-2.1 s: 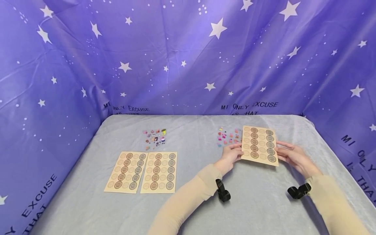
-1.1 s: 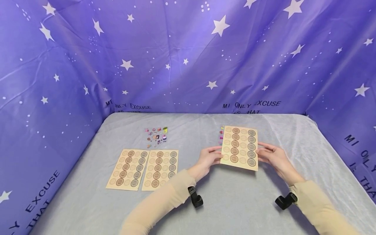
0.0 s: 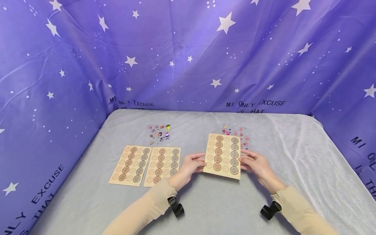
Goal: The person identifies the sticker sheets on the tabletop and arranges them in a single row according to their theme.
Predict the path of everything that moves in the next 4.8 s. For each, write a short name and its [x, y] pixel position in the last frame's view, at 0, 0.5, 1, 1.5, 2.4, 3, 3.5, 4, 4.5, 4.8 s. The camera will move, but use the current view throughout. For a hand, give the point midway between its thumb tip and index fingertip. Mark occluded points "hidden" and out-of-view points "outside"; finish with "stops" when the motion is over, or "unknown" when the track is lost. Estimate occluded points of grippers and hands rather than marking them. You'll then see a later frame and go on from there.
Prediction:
kraft sheet of round stickers: [223, 155] [214, 160] [207, 162] [202, 164] [198, 167] stops
left hand: [209, 160] [201, 165] [194, 167] [189, 170] [184, 173] [185, 173] [184, 173] [181, 168] [174, 161] [168, 157]
right hand: [242, 155] [235, 159] [227, 161] [222, 164] [217, 166] [216, 167] [216, 168] [217, 168] [208, 163] [203, 158]

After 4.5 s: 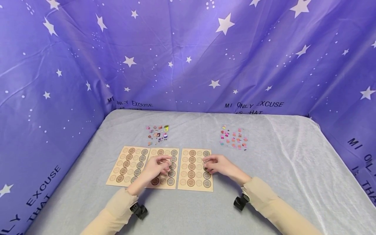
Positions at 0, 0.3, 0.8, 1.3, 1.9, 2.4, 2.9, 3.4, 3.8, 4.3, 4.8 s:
left hand: [172, 162] [167, 158] [159, 153] [154, 146] [150, 139] [145, 137] [144, 135] [145, 136] [145, 137] [143, 135] [147, 133]
right hand: [207, 164] [201, 159] [190, 152] [182, 145] [176, 139] [173, 135] [171, 136] [169, 137] [167, 138] [169, 139] [172, 137]

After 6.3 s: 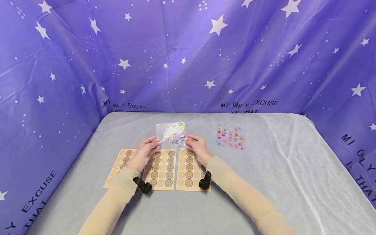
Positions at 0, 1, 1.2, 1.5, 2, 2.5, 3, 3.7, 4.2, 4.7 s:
clear sheet of multicolored cartoon stickers: [171, 136] [186, 144] [191, 146] [197, 148] [208, 151] [219, 155] [228, 163] [230, 168] [231, 170] [233, 171]
left hand: [159, 140] [174, 148] [178, 149] [184, 151] [194, 153] [206, 156] [213, 162] [217, 166] stops
right hand: [189, 139] [205, 147] [209, 149] [215, 150] [225, 154] [239, 160] [249, 166] [253, 171] [253, 174] [255, 174]

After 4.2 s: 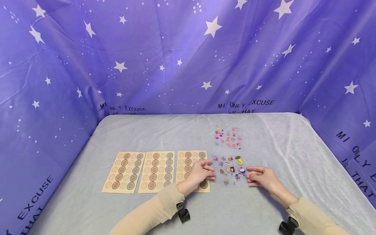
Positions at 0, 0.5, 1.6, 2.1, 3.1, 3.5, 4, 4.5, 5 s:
left hand: [217, 168] [216, 169] [215, 150] [218, 142] unknown
right hand: [251, 173] [253, 174] [252, 152] [249, 146] [247, 137] stops

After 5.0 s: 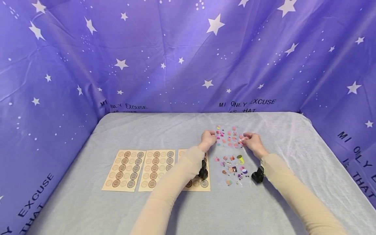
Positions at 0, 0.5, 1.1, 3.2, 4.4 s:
clear sheet of pink cartoon stickers: [230, 137] [229, 137] [234, 139] [267, 163] [272, 169]
left hand: [218, 135] [218, 136] [223, 139] [255, 161] [259, 167]

